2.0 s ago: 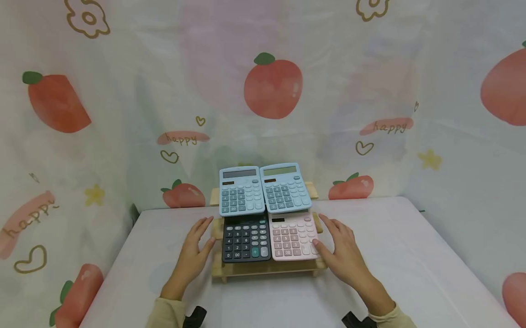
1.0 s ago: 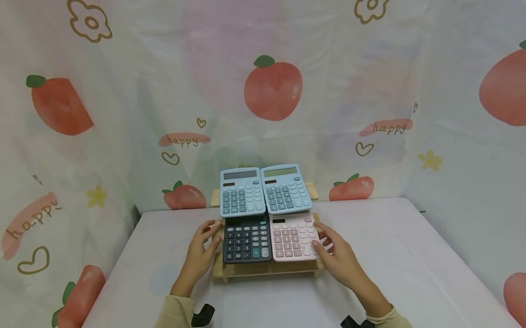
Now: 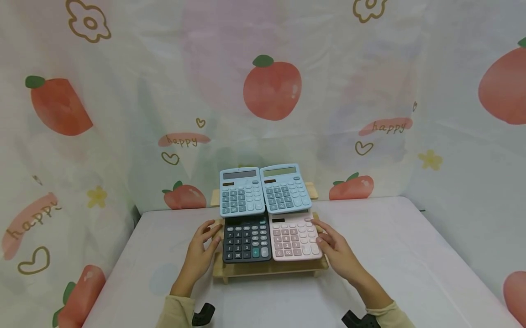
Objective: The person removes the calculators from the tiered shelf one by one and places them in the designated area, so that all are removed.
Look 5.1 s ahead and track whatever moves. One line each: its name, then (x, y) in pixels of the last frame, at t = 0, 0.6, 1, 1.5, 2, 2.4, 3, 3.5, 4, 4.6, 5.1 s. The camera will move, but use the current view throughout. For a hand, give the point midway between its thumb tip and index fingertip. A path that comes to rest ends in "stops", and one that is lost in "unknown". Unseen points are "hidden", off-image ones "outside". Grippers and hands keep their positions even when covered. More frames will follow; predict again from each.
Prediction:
pink calculator: (295, 235) (295, 235) (298, 237) (305, 236) (316, 237) (327, 236) (345, 229) (354, 223) (353, 223) (344, 231) (342, 234)
right hand: (322, 228) (322, 228) (325, 230) (333, 230) (344, 230) (356, 229) (373, 223) (381, 218) (381, 219) (371, 227) (369, 229)

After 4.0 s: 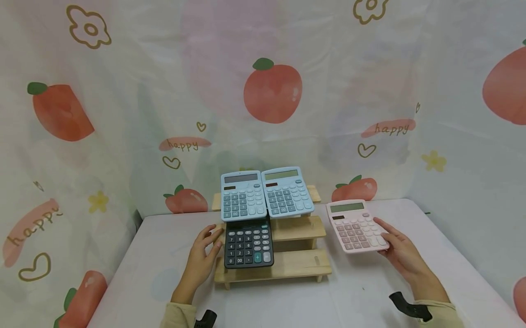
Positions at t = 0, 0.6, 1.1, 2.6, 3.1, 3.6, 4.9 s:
pink calculator: (357, 226) (347, 235) (346, 237) (344, 239) stops
right hand: (385, 222) (375, 230) (373, 232) (374, 236) (374, 237) (374, 237) (370, 236)

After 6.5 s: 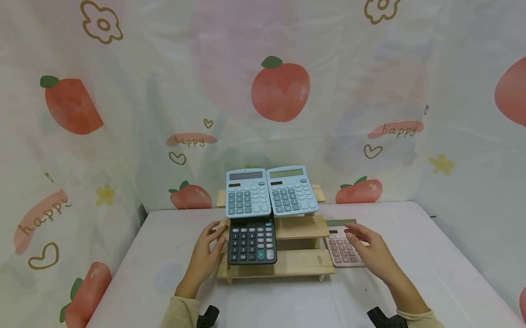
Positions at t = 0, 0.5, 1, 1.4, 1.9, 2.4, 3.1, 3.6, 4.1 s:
right hand: (354, 230) (336, 234) (329, 235) (307, 241) (289, 240) (282, 236) (282, 236) (284, 237) (289, 242)

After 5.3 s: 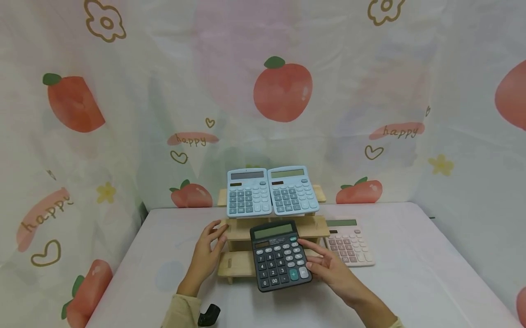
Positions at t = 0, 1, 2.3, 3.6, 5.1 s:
black calculator: (279, 255) (314, 247) (346, 236) (378, 229) (391, 240)
right hand: (310, 250) (344, 243) (375, 233) (409, 229) (426, 240)

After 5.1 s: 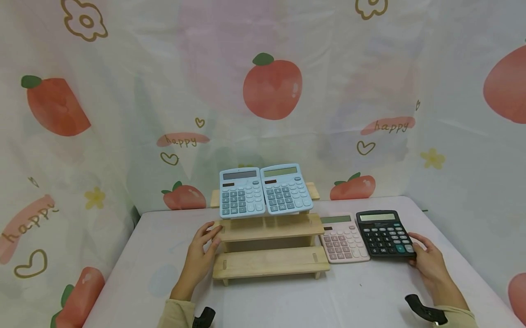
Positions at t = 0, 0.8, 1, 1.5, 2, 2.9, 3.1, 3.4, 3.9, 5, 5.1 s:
right hand: (419, 233) (420, 235) (419, 233) (416, 229) (417, 230) (419, 223) (414, 222) (406, 221) (395, 221) (369, 216) (366, 215)

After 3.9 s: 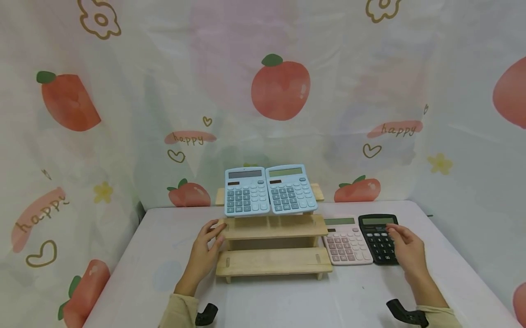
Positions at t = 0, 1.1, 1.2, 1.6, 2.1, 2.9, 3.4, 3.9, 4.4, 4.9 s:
right hand: (399, 225) (373, 219) (370, 217) (357, 212) (338, 207) (328, 198) (324, 195) (322, 197) stops

